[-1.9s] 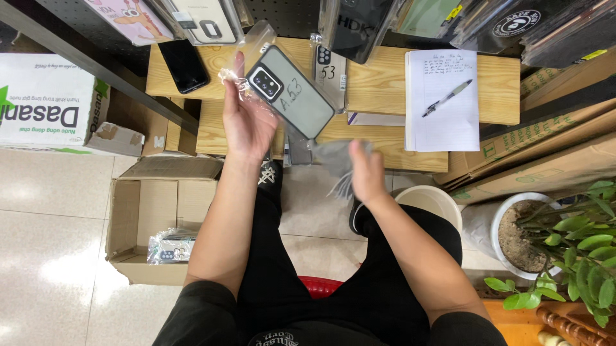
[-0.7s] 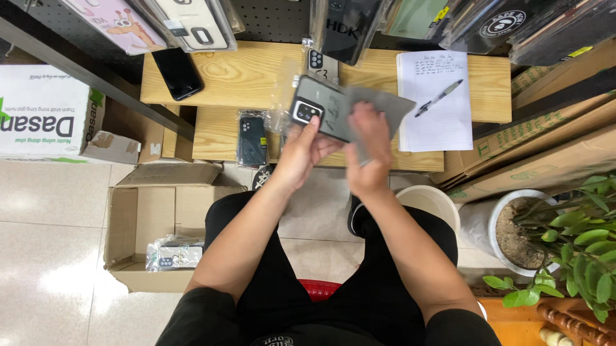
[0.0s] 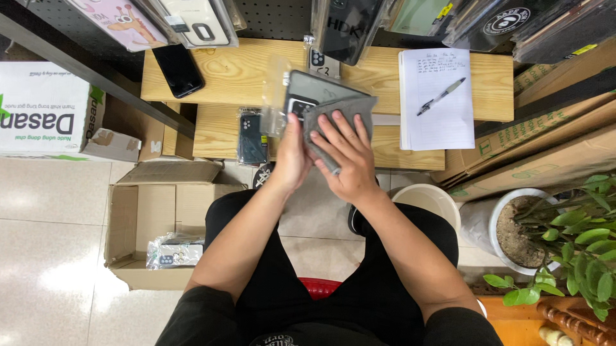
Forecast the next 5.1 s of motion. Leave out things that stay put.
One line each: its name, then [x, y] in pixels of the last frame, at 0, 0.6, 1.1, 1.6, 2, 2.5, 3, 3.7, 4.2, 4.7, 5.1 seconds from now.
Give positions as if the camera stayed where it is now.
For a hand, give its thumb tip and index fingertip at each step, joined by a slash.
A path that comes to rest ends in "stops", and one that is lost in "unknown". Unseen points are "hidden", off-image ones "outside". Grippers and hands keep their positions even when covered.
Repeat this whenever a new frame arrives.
bagged translucent phone case marked A53: [325, 104] [333, 98] [302, 89] [323, 108] [345, 130] [320, 107] [292, 89] [294, 93] [299, 98] [332, 120] [292, 96]
gray cleaning cloth: [339, 125] [344, 125] [355, 125] [387, 121] [342, 127] [339, 129] [355, 147] [345, 145] [359, 140] [386, 113] [338, 146]
left hand: [290, 116]/[323, 109] [277, 110]/[327, 106] [245, 109]/[300, 122] [294, 105]/[312, 106] [300, 119]/[334, 116] [254, 90]/[297, 76] [217, 87]/[252, 68] [313, 119]/[312, 132] [323, 108]/[328, 118] [354, 148]/[357, 149] [315, 120]/[310, 139]
right hand: [314, 162]/[310, 137] [316, 159]/[313, 137] [353, 146]/[342, 133] [396, 120]/[375, 130] [314, 165]/[311, 137] [318, 164]/[311, 144] [364, 126]/[358, 131] [347, 150]/[346, 124] [367, 139]/[354, 117] [392, 131]/[393, 100] [341, 157]/[343, 130]

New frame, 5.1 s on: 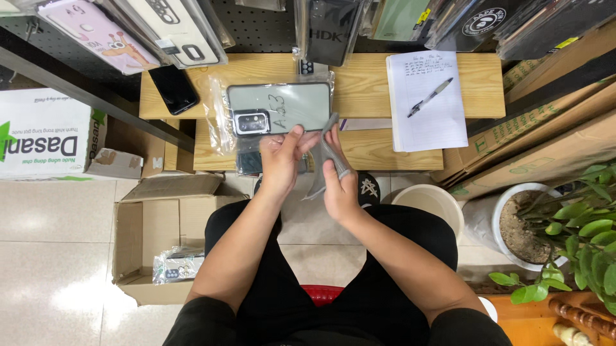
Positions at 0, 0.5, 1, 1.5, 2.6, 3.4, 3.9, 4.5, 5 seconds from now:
bagged translucent phone case marked A53: [279, 108] [324, 128] [304, 114] [307, 113] [328, 167] [321, 161] [316, 165] [318, 168] [316, 161]
gray cleaning cloth: [327, 154] [374, 126] [347, 147] [315, 156] [338, 133] [361, 135] [337, 128] [344, 134] [368, 127]
left hand: [303, 129]/[300, 148] [334, 159]/[340, 151] [303, 138]/[306, 121] [285, 121]/[308, 116] [317, 159]/[324, 123] [324, 165]/[323, 125] [320, 166]/[321, 127] [319, 168]/[329, 140] [317, 165]/[318, 116]
right hand: [330, 164]/[331, 137] [389, 126]/[378, 107] [352, 145]/[342, 127] [296, 197]/[287, 167] [323, 168]/[317, 131] [369, 136]/[370, 132] [332, 155]/[323, 130] [343, 151]/[333, 126] [369, 149]/[361, 119]

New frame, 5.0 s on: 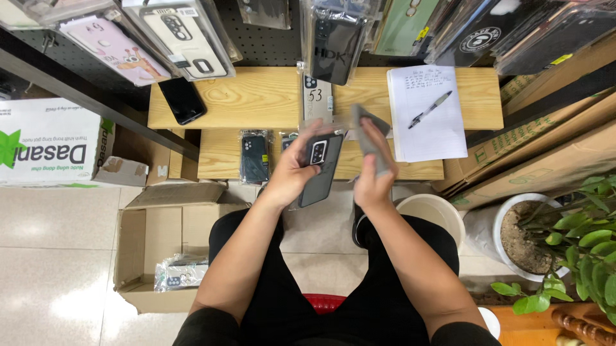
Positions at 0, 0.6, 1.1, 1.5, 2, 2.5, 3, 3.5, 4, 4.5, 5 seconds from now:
bagged translucent phone case marked A53: [320, 169] [324, 177] [320, 174] [322, 188] [316, 184] [321, 190] [322, 188] [317, 189] [318, 182] [319, 174] [323, 178]
gray cleaning cloth: [371, 137] [330, 162] [358, 146] [324, 145] [351, 151] [324, 148] [356, 145] [318, 150] [342, 143] [357, 134] [341, 134]
left hand: [320, 174]/[322, 126] [328, 171]/[339, 139] [318, 167]/[320, 130] [329, 177]/[341, 146] [316, 177]/[314, 128] [335, 180]/[344, 158] [322, 180]/[320, 131] [335, 170]/[343, 152] [323, 172]/[321, 133] [317, 152]/[315, 124] [303, 142]/[314, 122]
right hand: [372, 158]/[364, 129] [325, 179]/[317, 161] [369, 137]/[359, 141] [313, 184]/[302, 153] [358, 148]/[344, 161] [321, 182]/[305, 152] [365, 146]/[351, 142] [313, 187]/[302, 152] [344, 154]/[342, 131] [358, 157]/[353, 130] [347, 147]/[347, 124]

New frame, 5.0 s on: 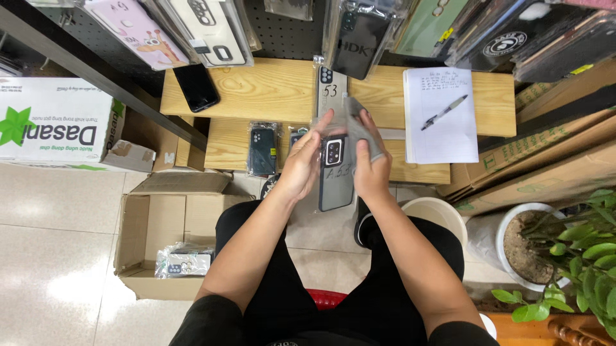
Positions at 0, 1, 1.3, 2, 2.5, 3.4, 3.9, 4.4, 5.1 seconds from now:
bagged translucent phone case marked A53: [337, 173] [337, 169] [338, 170] [337, 142] [288, 111] [333, 142] [297, 114] [331, 135] [291, 107]
gray cleaning cloth: [358, 130] [371, 133] [367, 125] [336, 142] [312, 160] [359, 139] [348, 147] [336, 128] [338, 161]
left hand: [319, 136]/[331, 116] [311, 133]/[325, 114] [325, 134]/[337, 115] [309, 125]/[338, 126] [257, 100]/[292, 99] [323, 132]/[340, 124] [262, 109]/[279, 97] [311, 129]/[337, 132] [274, 109]/[279, 99]
right hand: [364, 143]/[364, 120] [380, 125]/[370, 129] [350, 160]/[349, 122] [314, 176]/[309, 151] [299, 194]/[293, 178] [360, 139]/[355, 128] [354, 140]/[349, 147] [314, 166]/[314, 134] [358, 134]/[353, 143]

